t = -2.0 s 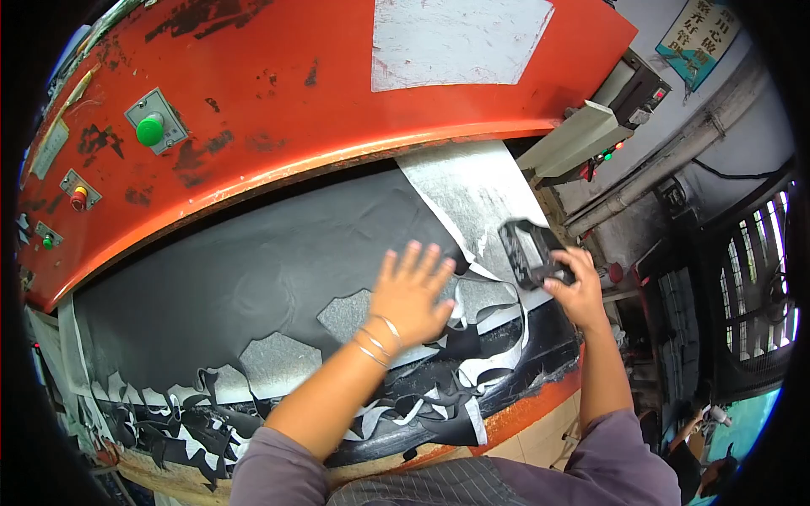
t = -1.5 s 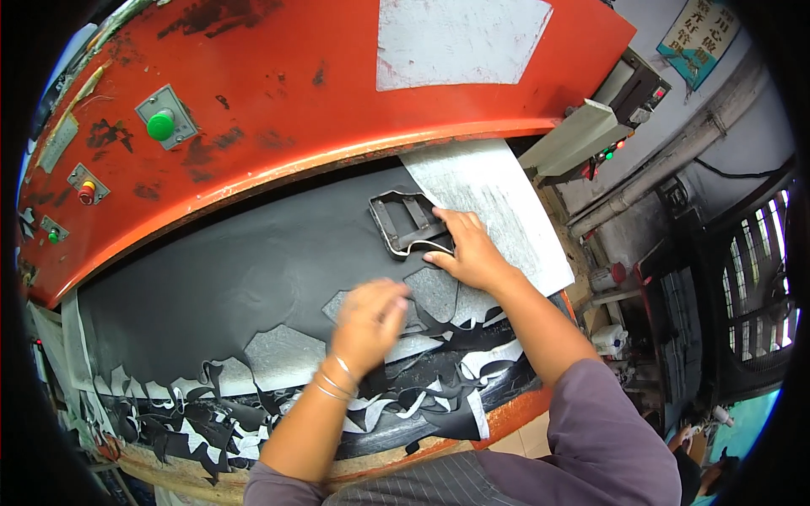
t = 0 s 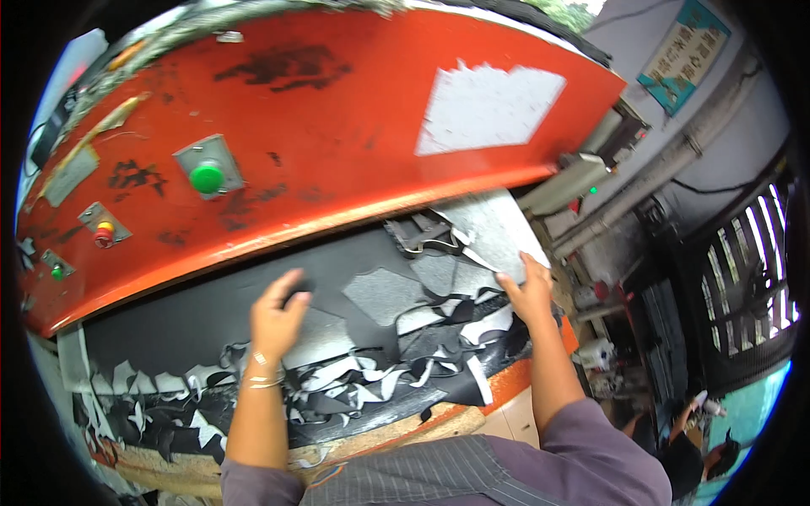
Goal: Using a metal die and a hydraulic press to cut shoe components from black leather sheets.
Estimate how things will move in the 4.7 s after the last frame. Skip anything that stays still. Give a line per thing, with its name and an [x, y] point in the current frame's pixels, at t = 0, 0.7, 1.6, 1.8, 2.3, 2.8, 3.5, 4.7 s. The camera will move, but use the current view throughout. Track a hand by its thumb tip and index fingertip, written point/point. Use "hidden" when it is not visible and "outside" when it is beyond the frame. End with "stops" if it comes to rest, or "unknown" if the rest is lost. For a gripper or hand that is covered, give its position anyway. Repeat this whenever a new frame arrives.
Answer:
metal cutting die: [424, 235] hidden [415, 233] [416, 229] [420, 266] [356, 242] [362, 242] hidden
sliding press table with white cutting board and wooden handle: [329, 386] [321, 391] [321, 391] [321, 391] [321, 391] [321, 391] [321, 391] [304, 386]
cut black leather piece: hidden hidden hidden hidden [442, 347] [422, 395] stops
left hand: [304, 297]/[293, 267] [153, 379]/[149, 363] [356, 384]/[354, 373] [394, 294]/[384, 266] [428, 364]/[423, 348] [340, 286]/[313, 247] [349, 286]/[321, 245] [365, 470]/[359, 468]
right hand: [500, 277]/[521, 255] [305, 414]/[321, 384] [431, 271]/[418, 224] [433, 261]/[422, 224] [430, 310]/[424, 275] [387, 275]/[400, 225] [395, 273]/[402, 233] [411, 464]/[403, 448]

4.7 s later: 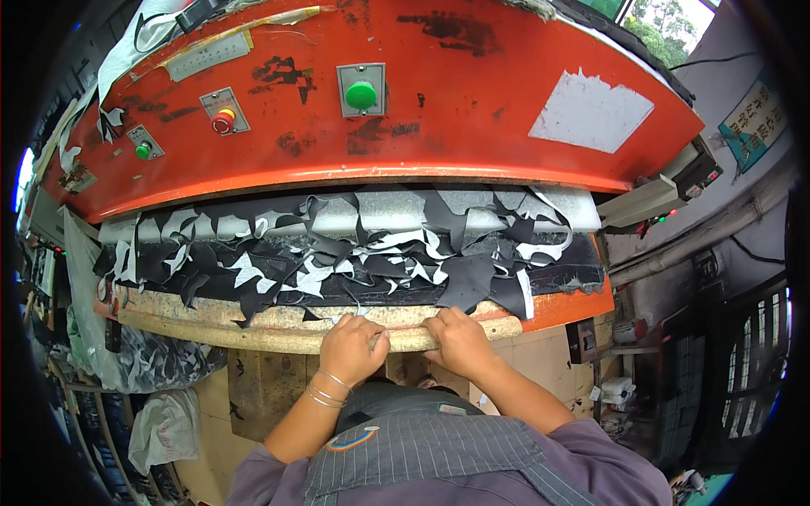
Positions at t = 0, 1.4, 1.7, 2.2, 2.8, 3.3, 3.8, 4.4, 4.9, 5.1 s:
metal cutting die: hidden [424, 219] [331, 188] [334, 175] [334, 170] [330, 178] hidden hidden [320, 173] [319, 185]
large black leather sheet: [323, 215] [323, 215] [323, 215] [323, 215] [323, 215] [308, 211] stops
sliding press table with white cutting board and wooden handle: [348, 272] [320, 284] [320, 284] [320, 284] [320, 284] [315, 270] [261, 270] [281, 268] [291, 277] [291, 277]
cut black leather piece: hidden [407, 237] [356, 296] [344, 282] stops
left hand: [385, 337]/[379, 338] [421, 250]/[410, 230] [332, 295]/[331, 290] [307, 203]/[298, 169] [305, 194]/[295, 161] [295, 195]/[284, 168] [138, 155]/[143, 173] [257, 337]/[256, 337] [274, 231]/[280, 221] [303, 212]/[300, 173]
right hand: [429, 355]/[430, 330] [443, 254]/[430, 235] [346, 213]/[341, 195] [369, 198]/[368, 160] [368, 193]/[369, 158] [369, 198]/[384, 162] [350, 122]/[368, 116] [313, 360]/[311, 341] [311, 192]/[330, 156] [309, 192]/[327, 169]

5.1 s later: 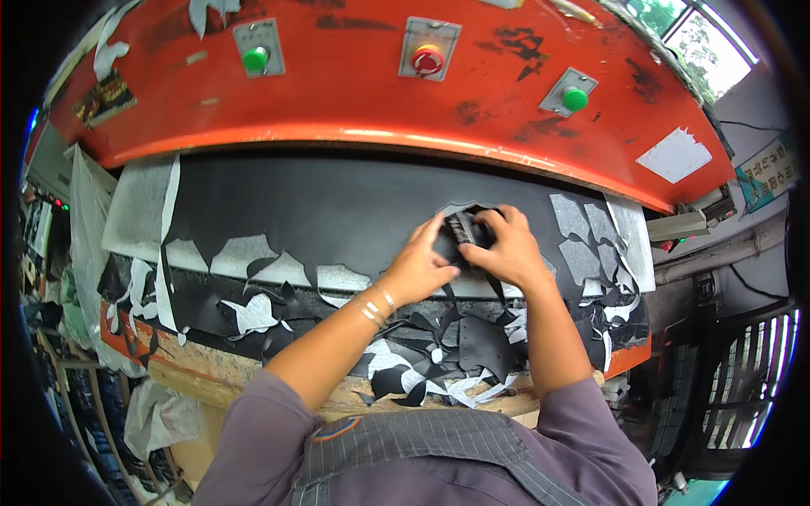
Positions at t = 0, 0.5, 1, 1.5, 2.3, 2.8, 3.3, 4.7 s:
metal cutting die: [466, 235] [419, 252] [404, 224] [404, 219] [403, 216] [410, 213] [410, 215] hidden
cut black leather piece: [447, 244] [400, 384] [389, 352] stops
left hand: [455, 272]/[441, 216] [403, 392]/[402, 346] [398, 267]/[349, 205] [385, 260]/[355, 187] [383, 256]/[366, 177] unknown
right hand: [468, 250]/[480, 219] [411, 275]/[431, 247] [440, 263]/[452, 223] [443, 256]/[462, 209] [432, 263]/[455, 220] [434, 257]/[461, 219] [434, 259]/[461, 222] [400, 432]/[402, 416]

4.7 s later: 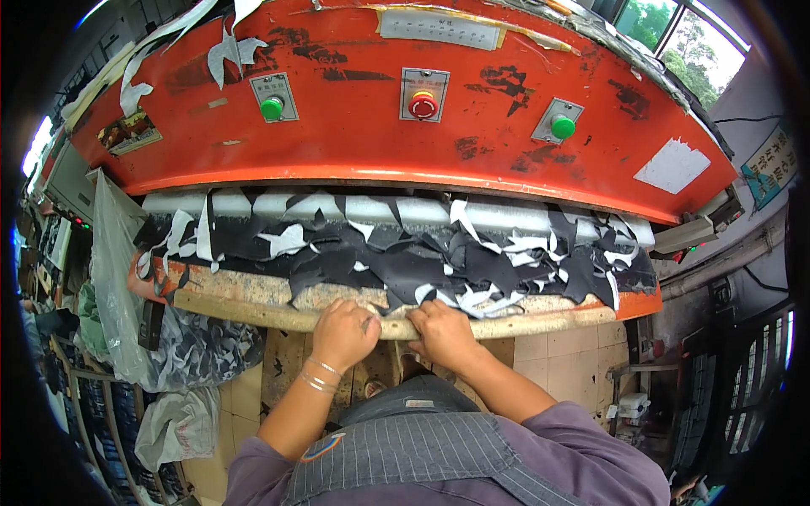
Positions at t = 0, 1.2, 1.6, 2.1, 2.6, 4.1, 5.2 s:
metal cutting die: hidden [418, 198] [400, 175] [369, 176] [370, 173] [366, 161] [330, 165]
sliding press table with white cutting board and wooden handle: [386, 259] [376, 243] [376, 243] [376, 243] [376, 243] [357, 253] [358, 267]
cut black leather piece: hidden [395, 188] [438, 266] [422, 263] stops
left hand: [375, 322]/[369, 324] [406, 220]/[375, 180] [430, 292]/[426, 283] [349, 212]/[333, 177] [350, 209]/[335, 176] [318, 287]/[313, 289] [316, 217]/[308, 180]
right hand: [413, 346]/[416, 323] [424, 229]/[426, 219] [398, 201]/[404, 185] [386, 214]/[413, 170] [389, 211]/[408, 172] [350, 314]/[352, 286] [326, 189]/[337, 172]

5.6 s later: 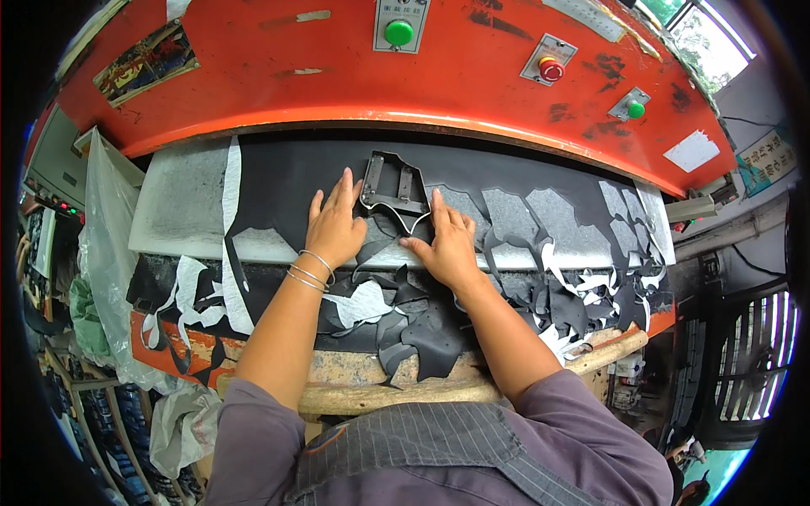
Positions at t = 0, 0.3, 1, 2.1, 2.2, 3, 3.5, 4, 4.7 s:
metal cutting die: [394, 190] [393, 186] hidden [402, 203] [395, 198] [351, 201] [319, 188] [316, 194] [327, 188]
left hand: [356, 221]/[343, 171] [355, 220]/[347, 171] [389, 102]/[386, 105] [389, 364]/[385, 354] [370, 297]/[357, 264] [395, 390]/[418, 353] [302, 240]/[274, 198] [313, 235]/[271, 194] [312, 224]/[287, 204]
right hand: [405, 245]/[441, 192] [407, 240]/[441, 189] [695, 138]/[705, 145] [403, 282]/[425, 222] [388, 238]/[413, 187] [366, 236]/[366, 209] [350, 225]/[371, 171] [352, 194]/[308, 164] [366, 182]/[373, 153]

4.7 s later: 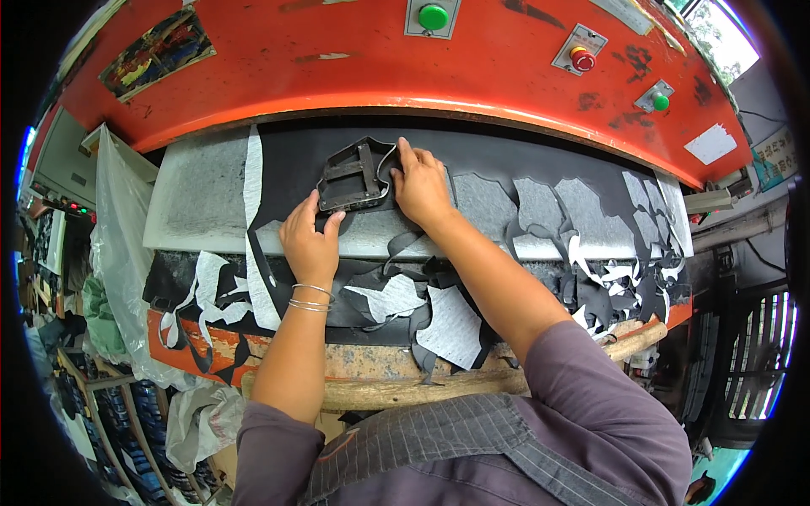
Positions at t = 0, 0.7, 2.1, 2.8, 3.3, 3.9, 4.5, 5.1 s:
metal cutting die: [356, 177] [355, 188] [355, 188] [376, 250] [302, 180] [298, 181] [286, 181] hidden
sliding press table with white cutting board and wooden handle: [424, 285] [424, 285] [371, 294] [354, 293] [354, 293] [354, 293] [376, 287] [358, 319]
cut black leather piece: hidden hidden hidden [352, 265] [327, 339] [327, 339] [327, 339] hidden
left hand: [341, 214]/[315, 194] [336, 224]/[310, 198] [327, 403]/[318, 402] [389, 266]/[384, 233] [276, 235]/[258, 205] [261, 213]/[251, 178] [248, 210]/[238, 176] [500, 125]/[471, 143]
right hand: [395, 171]/[402, 142] [403, 174]/[426, 132] [375, 240]/[337, 193] [367, 277]/[385, 248] [270, 185]/[306, 167] [317, 224]/[341, 172] [305, 230]/[331, 174] [710, 153]/[717, 177]

